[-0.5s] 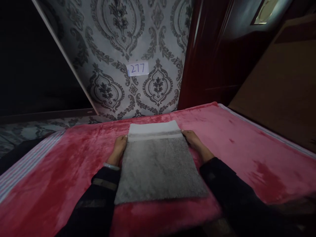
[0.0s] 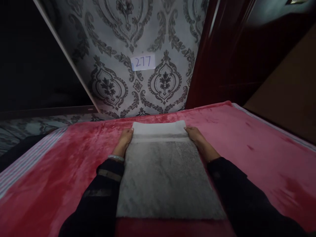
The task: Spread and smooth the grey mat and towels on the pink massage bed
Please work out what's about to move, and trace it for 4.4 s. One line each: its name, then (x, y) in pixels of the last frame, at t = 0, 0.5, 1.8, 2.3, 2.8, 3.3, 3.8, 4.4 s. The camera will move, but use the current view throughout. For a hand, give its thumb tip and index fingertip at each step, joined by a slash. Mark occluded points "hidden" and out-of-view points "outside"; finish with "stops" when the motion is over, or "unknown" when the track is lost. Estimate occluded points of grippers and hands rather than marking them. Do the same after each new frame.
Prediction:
grey towel with white band: (164, 166) (165, 165) (164, 164) (164, 164) (164, 164) (163, 167) (164, 173) (164, 172)
left hand: (136, 126)/(136, 131) (132, 131)/(132, 132) (149, 137)/(145, 129) (137, 152)/(135, 143) (128, 178)/(129, 166) (125, 185)/(124, 172) (161, 199)/(163, 194) (162, 202)/(166, 190)
right hand: (182, 125)/(181, 130) (187, 128)/(184, 128) (170, 137)/(173, 128) (189, 150)/(186, 141) (205, 177)/(202, 181) (208, 184)/(206, 174) (210, 203)/(204, 199) (197, 208)/(192, 201)

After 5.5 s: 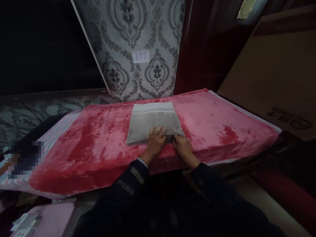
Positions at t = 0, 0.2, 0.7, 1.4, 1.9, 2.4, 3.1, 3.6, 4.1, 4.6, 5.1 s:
left hand: (164, 138)/(166, 140) (164, 138)/(165, 139) (166, 138)/(166, 140) (157, 105)/(157, 106) (156, 104)/(157, 105) (158, 104)/(158, 103) (162, 134)/(164, 126) (160, 136)/(162, 128) (132, 136)/(131, 128) (133, 132)/(130, 126) (145, 127)/(144, 118)
right hand: (173, 139)/(172, 138) (172, 139)/(170, 140) (171, 139)/(169, 142) (173, 145)/(170, 149) (174, 142)/(171, 148) (173, 140)/(171, 148) (171, 143)/(170, 145) (168, 133)/(166, 124) (177, 139)/(176, 133) (176, 131)/(179, 123) (160, 131)/(160, 120)

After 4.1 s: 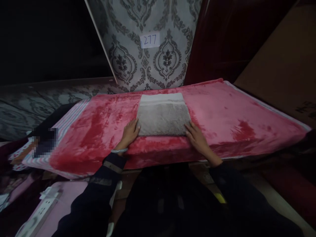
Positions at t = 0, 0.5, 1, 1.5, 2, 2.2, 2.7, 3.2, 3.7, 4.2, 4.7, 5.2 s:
left hand: (138, 126)/(137, 119) (139, 122)/(136, 116) (152, 118)/(152, 108) (157, 124)/(158, 116) (158, 124)/(157, 115) (155, 125)/(154, 116) (154, 110)/(150, 105) (152, 111)/(149, 106) (157, 108)/(157, 104) (148, 107)/(145, 103) (148, 107)/(144, 104) (161, 101)/(161, 97)
right hand: (185, 132)/(183, 125) (184, 123)/(188, 115) (168, 122)/(168, 111) (161, 132)/(159, 123) (164, 136)/(158, 128) (165, 135)/(160, 130) (164, 114)/(165, 107) (165, 114)/(165, 107) (162, 107)/(160, 103) (168, 105)/(169, 102) (173, 104)/(175, 102) (162, 100)/(160, 97)

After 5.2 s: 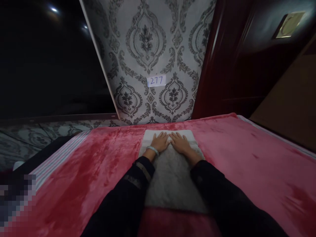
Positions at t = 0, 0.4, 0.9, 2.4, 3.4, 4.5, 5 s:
grey towel with white band: (172, 168) (172, 168) (172, 168) (172, 168) (172, 168) (176, 168) (167, 182)
left hand: (170, 141)/(170, 134) (159, 138)/(154, 133) (150, 135)/(147, 131) (155, 179)/(155, 164) (161, 201)/(169, 184) (142, 201)/(142, 185) (110, 199)/(107, 186)
right hand: (172, 139)/(169, 133) (180, 138)/(181, 134) (184, 136)/(186, 131) (192, 185)/(188, 170) (199, 206)/(183, 187) (177, 196)/(170, 190) (153, 204)/(147, 192)

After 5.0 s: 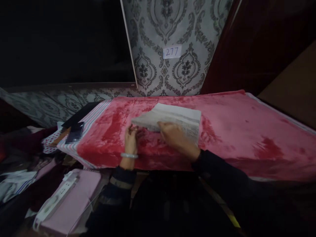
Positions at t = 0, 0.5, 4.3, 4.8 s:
grey towel with white band: (173, 122) (171, 126) (172, 131) (170, 130)
left hand: (138, 127)/(135, 123) (153, 146)/(154, 147) (146, 126)/(144, 127) (143, 120)/(144, 122)
right hand: (164, 130)/(160, 127) (158, 145)/(155, 142) (199, 121)/(200, 124) (197, 115)/(198, 117)

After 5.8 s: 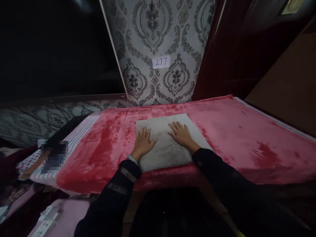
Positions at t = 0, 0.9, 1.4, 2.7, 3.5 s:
left hand: (156, 139)/(149, 130) (159, 157)/(155, 143) (158, 156)/(153, 145) (167, 132)/(165, 124) (152, 125)/(152, 119)
right hand: (168, 131)/(169, 124) (169, 152)/(168, 140) (186, 155)/(181, 144) (171, 129)/(169, 123) (160, 126)/(159, 121)

